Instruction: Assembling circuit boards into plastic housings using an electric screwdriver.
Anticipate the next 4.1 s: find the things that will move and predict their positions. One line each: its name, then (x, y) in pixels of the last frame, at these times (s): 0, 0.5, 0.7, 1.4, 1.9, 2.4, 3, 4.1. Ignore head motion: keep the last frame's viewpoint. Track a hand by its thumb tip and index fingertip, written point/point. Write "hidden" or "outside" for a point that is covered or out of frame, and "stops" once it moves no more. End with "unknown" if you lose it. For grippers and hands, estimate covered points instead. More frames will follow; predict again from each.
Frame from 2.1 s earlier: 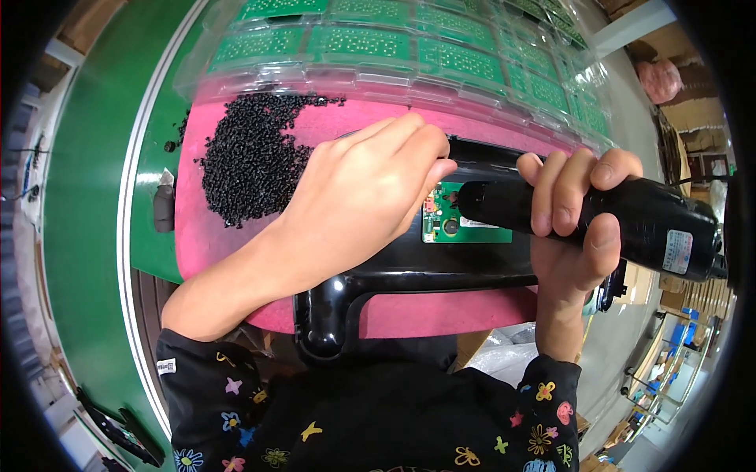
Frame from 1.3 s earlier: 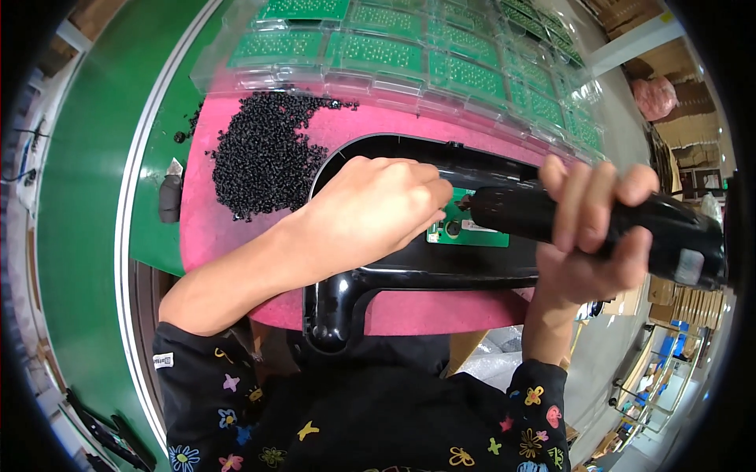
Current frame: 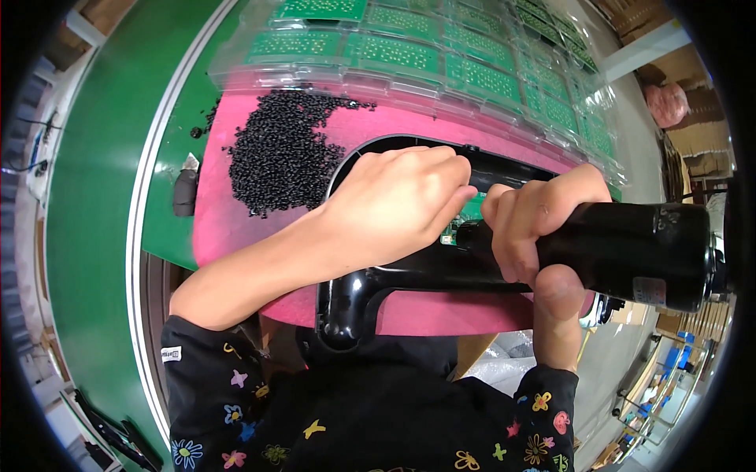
black electric screwdriver: (597, 248) (599, 253) (609, 263) (638, 274) (626, 273) (630, 265) (631, 265) (612, 284)
left hand: (462, 194)/(449, 187) (449, 222)/(447, 204) (463, 239)/(460, 223) (424, 250)/(463, 193) (423, 246)/(462, 191) (423, 248)/(459, 196) (423, 246)/(461, 196) (453, 252)/(478, 216)
right hand: (551, 300)/(553, 216) (636, 271)/(620, 219) (680, 290)/(668, 242) (645, 267)/(640, 221) (634, 266)/(629, 218) (645, 259)/(638, 216) (644, 265)/(639, 219) (663, 325)/(660, 259)

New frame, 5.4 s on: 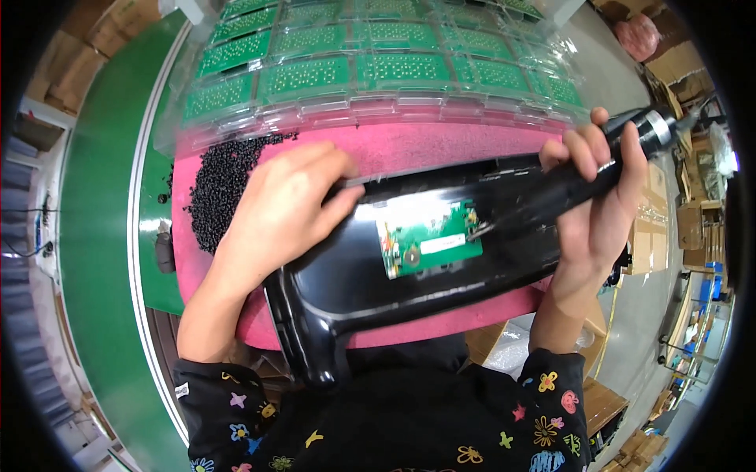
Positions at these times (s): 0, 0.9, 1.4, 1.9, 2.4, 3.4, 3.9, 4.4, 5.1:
black electric screwdriver: (585, 175) (564, 143) stops
bubble wrap sheet: (510, 348) (510, 348) (517, 343) (564, 348) (635, 374) (554, 355) (555, 358) (561, 461) outside
left hand: (348, 194)/(343, 173) (59, 278)/(61, 260) (40, 254)/(44, 245) (60, 228)/(50, 227) (74, 299)/(40, 221) (345, 345)/(352, 349) (399, 397)/(420, 395) (506, 351)/(525, 357) (506, 387)/(514, 397)
right hand: (634, 132)/(601, 115) (626, 311)/(633, 329) (497, 328)/(489, 350) (594, 355)/(592, 351) (674, 400)/(674, 393) (498, 330)/(526, 321) (592, 373)/(591, 352) outside outside

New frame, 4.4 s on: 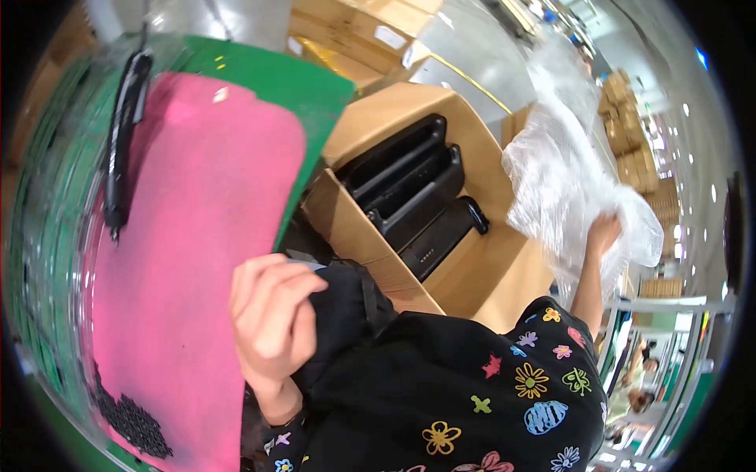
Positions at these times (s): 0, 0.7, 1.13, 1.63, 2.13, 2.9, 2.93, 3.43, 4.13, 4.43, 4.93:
bubble wrap sheet: (573, 189) (530, 363) (533, 355) (534, 345) (534, 345) hidden hidden hidden hidden hidden hidden
black plastic housing: (439, 240) (439, 240) (439, 240) (439, 240) (439, 240) (472, 197) (473, 196) (495, 164) (292, 191) (254, 215) (177, 268)
left hand: (300, 294)/(312, 281) (392, 271)/(412, 266) (382, 252)/(389, 255) (293, 231)/(303, 218) (289, 247)/(292, 244) (203, 275)/(200, 267) (203, 281)/(200, 272) (272, 263)/(272, 254) (296, 453)/(297, 455) (161, 357)/(120, 339) (120, 330)/(110, 329)
right hand: (602, 212)/(612, 215) (529, 401)/(536, 394) (468, 417)/(473, 409) (458, 447)/(461, 437) (471, 417)/(466, 405) (370, 233)/(376, 212) (375, 232)/(383, 211) (499, 127)/(494, 127) (272, 377)/(272, 351) (293, 414)/(282, 395) (76, 292)/(66, 288)

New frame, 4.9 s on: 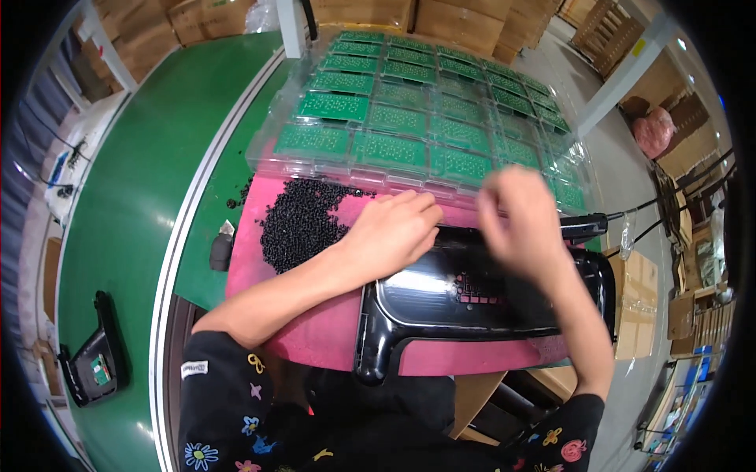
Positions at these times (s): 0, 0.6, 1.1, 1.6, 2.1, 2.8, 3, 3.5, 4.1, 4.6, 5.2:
black electric screwdriver: (574, 228) (574, 228) (574, 228) (574, 228) (574, 228) (574, 228) (574, 228) (574, 228) (574, 228) (548, 199) (515, 234)
black plastic housing: (478, 287) (471, 287) (451, 298) stops
green circuit board: hidden (519, 96) (474, 209) (478, 273) (455, 319) (458, 277) (456, 278) (451, 275) stops
left hand: (430, 235)/(427, 222) (417, 231)/(419, 217) (409, 217)/(449, 169) (421, 289)/(466, 233) (408, 341)/(438, 289) (406, 305)/(434, 255) unknown
right hand: (483, 203)/(493, 196) (533, 132)/(527, 105) (506, 208)/(498, 184) (524, 287)/(525, 274) (485, 367)/(498, 306) (487, 312)/(492, 265) (487, 311)/(491, 264) (490, 312)/(491, 265) (593, 240)/(604, 214) (578, 179)/(589, 162) (595, 225)/(571, 176)

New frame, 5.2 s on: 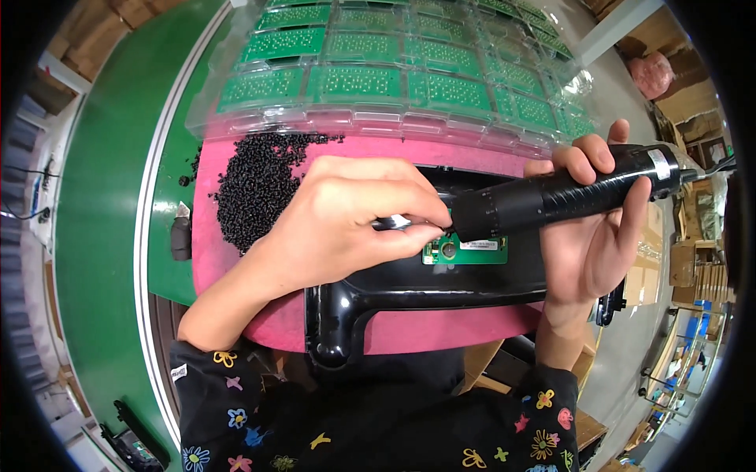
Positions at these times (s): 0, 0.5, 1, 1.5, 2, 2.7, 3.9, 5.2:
black electric screwdriver: (567, 195) (585, 208) (591, 219) (604, 223) (595, 218) (595, 240) (611, 206) (580, 237)
left hand: (423, 227)/(434, 215) (425, 224)/(427, 213) (433, 229)/(449, 201) (420, 235)/(434, 209) (419, 238)/(433, 216) (417, 244)/(420, 228) (417, 258)/(417, 245) (433, 243)/(440, 227)
right hand: (648, 184)/(618, 117) (661, 230)/(646, 152) (660, 245)/(651, 164) (646, 261)/(644, 164) (636, 248)/(629, 153) (650, 311)/(663, 198) (614, 202)/(588, 156) (651, 247)/(637, 199)

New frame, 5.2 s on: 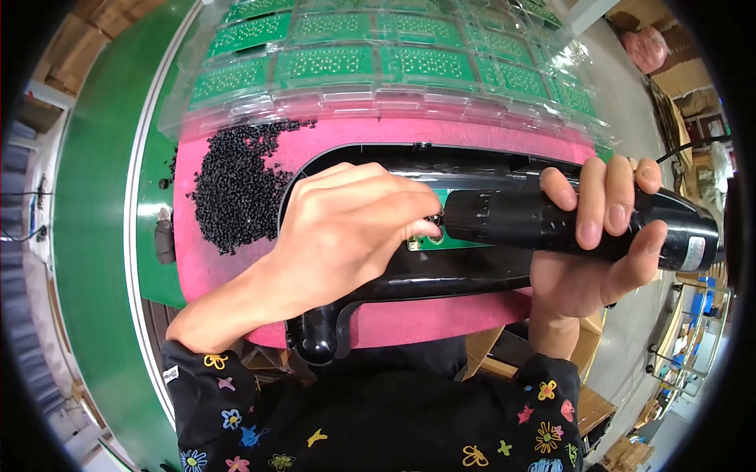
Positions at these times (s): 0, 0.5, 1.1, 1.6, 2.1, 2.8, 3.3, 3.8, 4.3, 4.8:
black electric screwdriver: (579, 224) (579, 219) (563, 158) (599, 254) (597, 271) (539, 265) (583, 262) (629, 277) (628, 233) (589, 266)
left hand: (419, 228)/(424, 212) (413, 182)/(408, 177) (409, 191)/(411, 179) (424, 232)/(423, 215) (427, 234)/(428, 219) (427, 199)/(413, 195) (421, 236)/(417, 219) (424, 271)/(445, 227) (412, 255)/(429, 222) (425, 265)/(434, 239)
right hand: (663, 233)/(646, 175) (628, 223)/(621, 169) (486, 175)/(495, 119) (671, 297)/(661, 231) (644, 333)/(644, 246) (478, 320)/(509, 218) (652, 312)/(643, 235) (683, 337)/(685, 263) (634, 251)/(619, 195) (660, 303)/(651, 249)

